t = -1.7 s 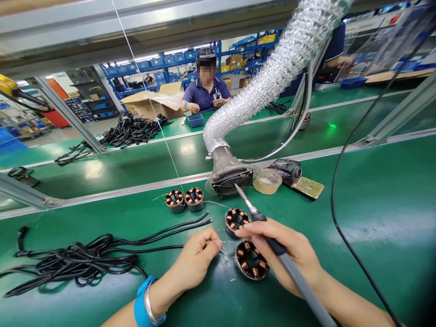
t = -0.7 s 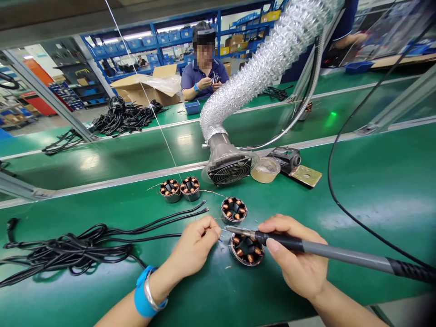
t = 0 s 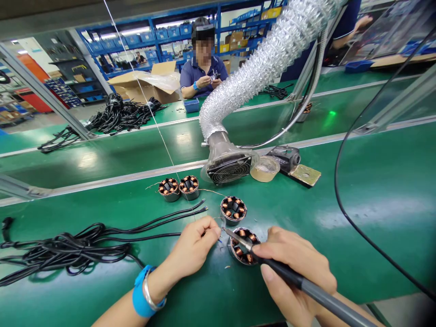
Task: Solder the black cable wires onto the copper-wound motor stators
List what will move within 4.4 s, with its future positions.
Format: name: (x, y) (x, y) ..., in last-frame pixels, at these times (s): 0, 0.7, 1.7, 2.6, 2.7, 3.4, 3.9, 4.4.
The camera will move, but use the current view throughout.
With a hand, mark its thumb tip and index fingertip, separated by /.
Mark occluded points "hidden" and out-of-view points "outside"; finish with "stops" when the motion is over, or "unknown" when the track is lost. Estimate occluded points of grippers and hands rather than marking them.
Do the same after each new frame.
soldering iron: (301, 282) (305, 280) (258, 268) (265, 260) (263, 260) (257, 268) (322, 281) (325, 272)
bundled black cable: (89, 253) (88, 253) (80, 259) stops
left hand: (220, 228)/(214, 240) (220, 228)/(215, 240) (221, 237)/(216, 250) (225, 240)/(215, 248) (225, 237)/(214, 247) (228, 238)/(214, 249) (226, 236)/(215, 246) (225, 235)/(215, 246)
right hand: (269, 267)/(256, 256) (270, 263)/(258, 251) (238, 242)/(223, 242) (239, 244)/(231, 239) (239, 241)/(232, 238) (237, 246)/(224, 246) (282, 258)/(267, 235) (285, 255)/(273, 249)

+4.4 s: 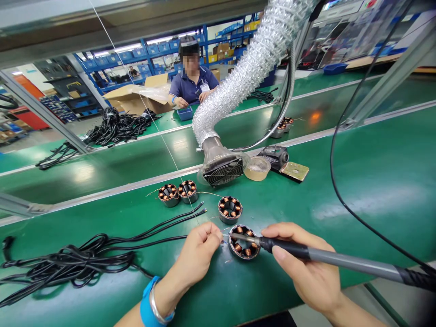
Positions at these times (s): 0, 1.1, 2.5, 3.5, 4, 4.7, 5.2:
soldering iron: (309, 253) (307, 280) (314, 287) (256, 256) (256, 265) (265, 278) (262, 264)
left hand: (223, 232)/(215, 244) (224, 233)/(216, 246) (222, 233)/(216, 245) (223, 238)/(223, 253) (222, 236)/(219, 252) (226, 236)/(213, 248) (224, 235)/(216, 251)
right hand: (275, 243)/(265, 239) (278, 265)/(262, 255) (282, 266)/(273, 248) (232, 239)/(223, 242) (240, 250)/(228, 247) (239, 260)/(236, 254) (242, 243)/(235, 241)

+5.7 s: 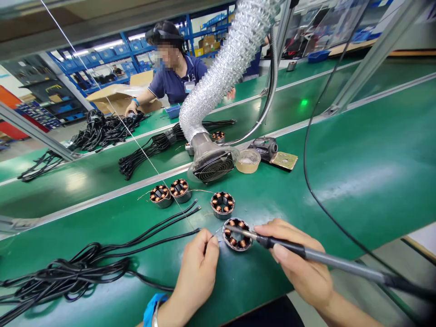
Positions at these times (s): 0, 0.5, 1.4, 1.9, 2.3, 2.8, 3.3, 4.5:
soldering iron: (305, 252) (299, 241) (301, 279) (303, 283) (309, 282) (315, 283) (322, 274) (257, 244)
bundled black cable: (84, 274) (86, 272) (91, 271) (92, 269) (94, 268) (98, 267) (99, 267) (85, 277)
right hand: (273, 245)/(257, 230) (271, 238)/(259, 231) (272, 271)/(257, 258) (273, 276)/(257, 261) (277, 273)/(262, 259) (281, 276)/(267, 260) (288, 262)/(272, 248) (234, 239)/(234, 236)

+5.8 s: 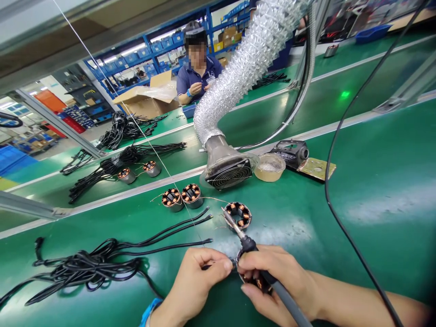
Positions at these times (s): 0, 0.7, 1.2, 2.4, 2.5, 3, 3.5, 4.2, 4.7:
soldering iron: (276, 285) (269, 268) (277, 290) (268, 286) (270, 287) (272, 288) (272, 287) (309, 267) (281, 247)
copper-wound motor stator: (254, 272) (253, 272) (257, 288) hidden hidden hidden hidden (266, 301) (266, 301)
copper-wound motor stator: (237, 217) (237, 217) (237, 217) (237, 217) (237, 217) (237, 217) (237, 217) (237, 217) (249, 239)
bundled black cable: (101, 269) (93, 275) (95, 276) (103, 271) (103, 271) (104, 270) (103, 272) (98, 274) (98, 274)
left hand: (234, 261)/(232, 274) (232, 265)/(224, 275) (237, 272)/(228, 289) (231, 263)/(225, 281) (231, 264)/(226, 280) (231, 265)/(217, 279) (233, 269)/(225, 281) (219, 221)/(217, 220) (214, 219)/(219, 231)
right hand: (253, 285)/(242, 273) (253, 269)/(241, 249) (260, 285)/(247, 271) (255, 271)/(247, 272) (255, 271)/(249, 274) (256, 273)/(251, 276) (256, 274)/(251, 275) (270, 254)/(273, 243) (255, 255)/(261, 228)

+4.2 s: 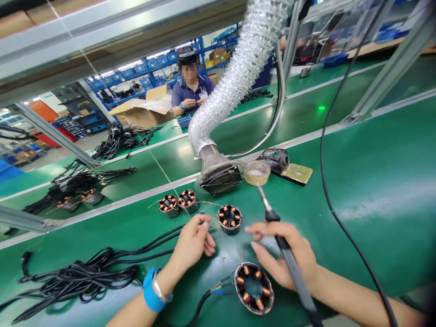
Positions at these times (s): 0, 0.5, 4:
soldering iron: (287, 254) (268, 242) (253, 251)
copper-wound motor stator: (230, 219) (241, 238) (232, 239)
bundled black cable: (82, 270) (84, 269) (105, 295)
left hand: (214, 222)/(212, 223) (209, 221)/(213, 233) (217, 256)/(226, 268)
right hand: (257, 248)/(258, 236) (246, 252)/(250, 226) (233, 253)/(234, 256)

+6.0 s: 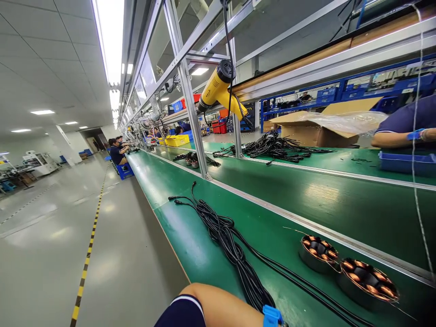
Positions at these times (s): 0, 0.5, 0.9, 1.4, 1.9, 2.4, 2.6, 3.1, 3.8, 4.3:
bundled black cable: hidden hidden (236, 251) (252, 239) (249, 232) (252, 231) stops

